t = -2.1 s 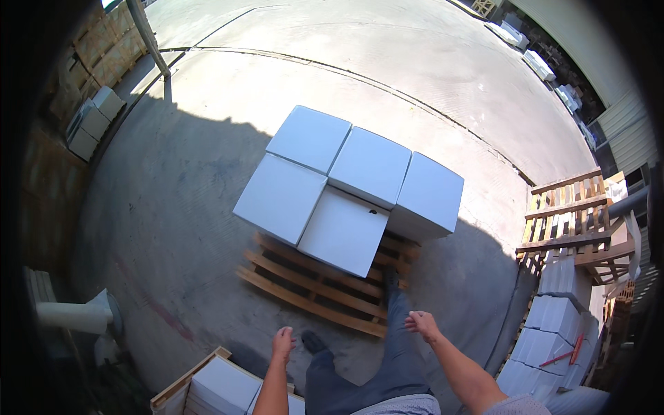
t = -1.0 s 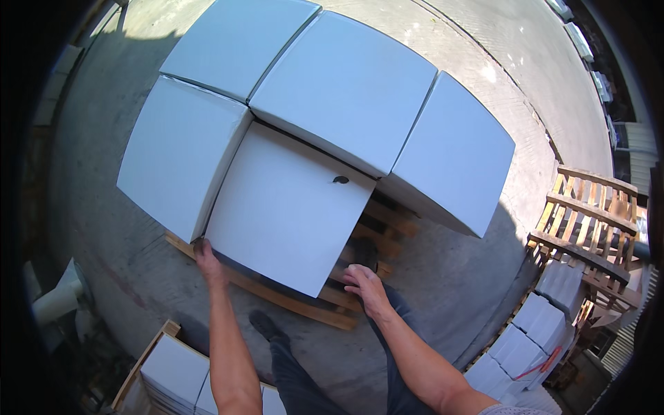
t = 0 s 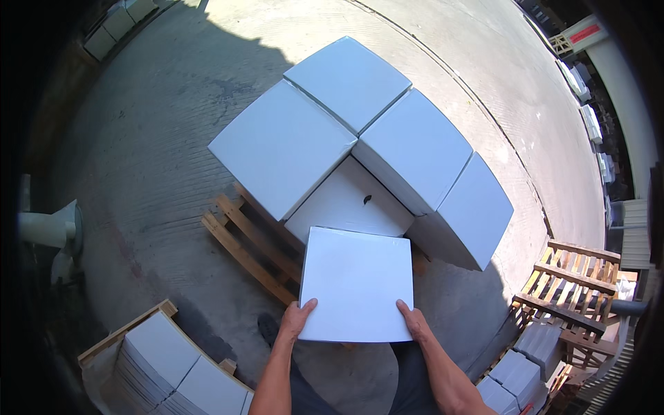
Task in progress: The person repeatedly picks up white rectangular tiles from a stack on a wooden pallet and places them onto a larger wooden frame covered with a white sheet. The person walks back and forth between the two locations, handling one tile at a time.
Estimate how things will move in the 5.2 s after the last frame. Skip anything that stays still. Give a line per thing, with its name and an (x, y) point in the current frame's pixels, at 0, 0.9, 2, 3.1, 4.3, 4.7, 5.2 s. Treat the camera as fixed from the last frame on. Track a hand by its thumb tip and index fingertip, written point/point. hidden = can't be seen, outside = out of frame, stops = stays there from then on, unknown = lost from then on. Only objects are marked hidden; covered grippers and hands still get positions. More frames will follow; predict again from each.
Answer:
white rectangular tile box: (358, 285) (234, 405) (173, 403) (126, 392) (126, 399) (127, 387) (124, 403)
left hand: (314, 301)/(309, 305) outside outside outside/(146, 412) outside/(145, 414) outside/(145, 413) outside
right hand: (400, 302)/(400, 313) (220, 400)/(237, 390) (139, 398)/(145, 388) (102, 376)/(103, 368) (106, 404)/(108, 399) (95, 398)/(93, 392) (99, 404)/(96, 401)

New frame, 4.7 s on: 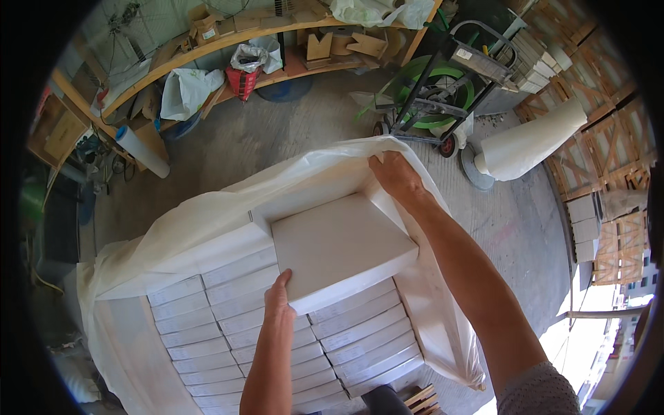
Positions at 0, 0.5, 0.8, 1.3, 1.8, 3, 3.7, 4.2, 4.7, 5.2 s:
white rectangular tile box: (342, 249) (328, 244) (332, 243) (335, 244) (318, 230) (293, 203) (317, 198) stops
left hand: (289, 270)/(293, 274) (269, 265)/(279, 265) (271, 258)/(280, 257) (286, 270)/(292, 270) (266, 232)/(276, 241) (260, 225)/(243, 187) outside (269, 414)/(269, 411) outside outside
right hand: (374, 163)/(382, 158) (382, 218)/(388, 204) (363, 230)/(371, 212) (364, 248)/(371, 243) (360, 201)/(363, 196) (340, 155)/(344, 150) (393, 383)/(393, 377) (412, 414)/outside outside outside

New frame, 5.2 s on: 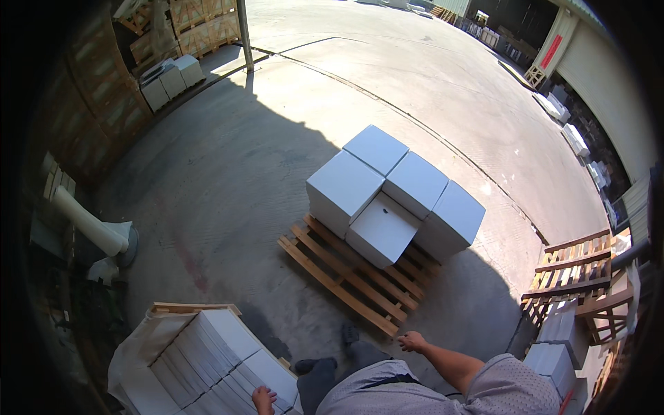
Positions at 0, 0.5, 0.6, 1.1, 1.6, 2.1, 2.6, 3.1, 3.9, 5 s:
white rectangular tile box: (385, 227) (385, 227) (385, 227) (385, 227) (380, 227) (382, 229) (392, 246) (383, 280) (303, 358) (266, 412)
left hand: (262, 386)/(265, 387) (287, 355)/(287, 358) (289, 342)/(290, 345) (331, 284)/(326, 285) (345, 231)/(338, 231) (345, 233)/(341, 235) (367, 247)/(362, 253) (357, 280)/(353, 295) (302, 392)/(317, 389) outside
right hand: (398, 339)/(400, 343) (415, 316)/(414, 320) (422, 315)/(420, 318) (436, 279)/(431, 284) (404, 253)/(402, 260) (404, 246)/(399, 254) (415, 249)/(411, 261) (409, 277)/(413, 289) (294, 330)/(309, 324) (239, 399)/(244, 382)

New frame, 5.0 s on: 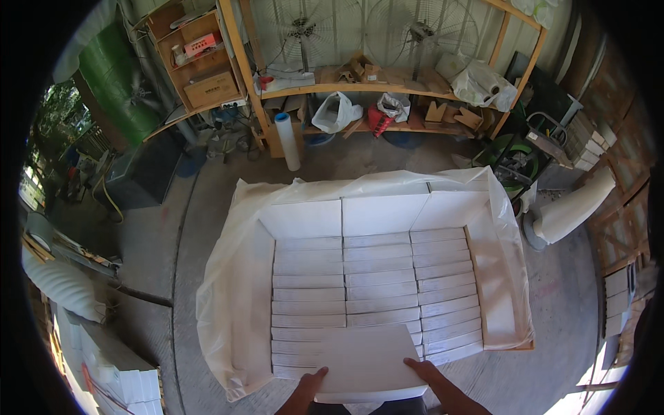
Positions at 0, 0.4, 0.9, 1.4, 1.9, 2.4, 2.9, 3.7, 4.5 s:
white rectangular tile box: (368, 362) (316, 278) (308, 270) (300, 250) (304, 223) (301, 226) (301, 226) (301, 226) hidden
left hand: (327, 367)/(322, 374) (279, 287)/(277, 300) (273, 289)/(275, 295) (255, 253)/(264, 259) (258, 218)/(261, 226) (272, 260)/(281, 271) (278, 236)/(283, 247) (332, 374)/(325, 377) (380, 373)/(368, 369)
right hand: (406, 361)/(413, 370) (352, 273)/(358, 285) (340, 270)/(348, 283) (347, 238)/(339, 249) (350, 238)/(342, 249) (387, 365)/(380, 372) (421, 386)/(414, 392) (435, 388)/(428, 392) outside

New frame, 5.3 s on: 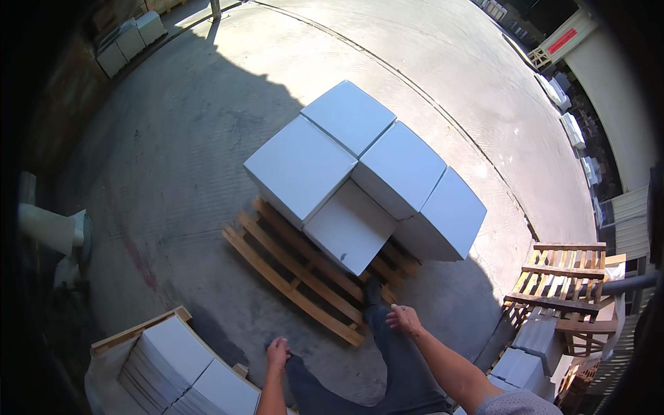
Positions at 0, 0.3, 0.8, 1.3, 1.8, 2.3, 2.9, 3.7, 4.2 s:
white rectangular tile box: (351, 226) (351, 226) (353, 225) (354, 226) (352, 227) (358, 240) (348, 290) (277, 392) (213, 399)
left hand: (284, 340)/(284, 337) (307, 255)/(299, 252) (306, 224)/(298, 226) (306, 224)/(304, 230) (304, 229)/(304, 234) (319, 239)/(316, 243) (314, 300)/(311, 314) outside outside
right hand: (394, 305)/(391, 311) (382, 289)/(375, 296) (383, 269)/(376, 278) (359, 263)/(357, 266) (360, 263)/(358, 266) (388, 256)/(379, 264) (381, 295)/(382, 308) (274, 380)/(293, 375) (192, 375)/(204, 368)

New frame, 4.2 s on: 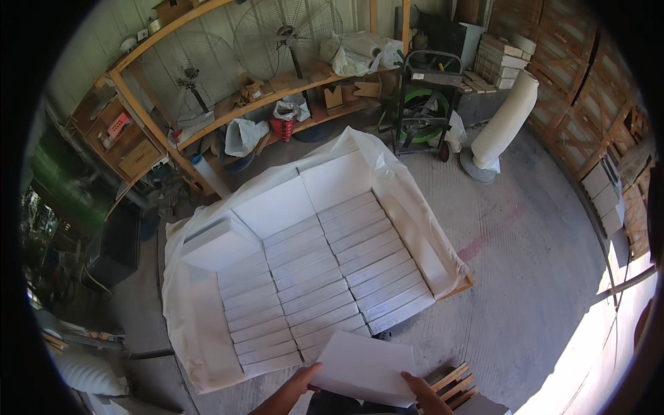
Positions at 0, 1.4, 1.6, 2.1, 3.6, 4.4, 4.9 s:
white rectangular tile box: (365, 368) (289, 244) (284, 233) (274, 213) (281, 210) hidden hidden
left hand: (321, 363)/(325, 371) (250, 255)/(257, 265) (242, 243)/(250, 249) (243, 231)/(247, 233) (301, 355)/(299, 357) (352, 347)/(347, 344) (402, 379)/(397, 376)
right hand: (403, 372)/(401, 378) (314, 224)/(320, 234) (314, 206)/(318, 217) (296, 192)/(310, 198) (425, 372)/(421, 378) outside outside

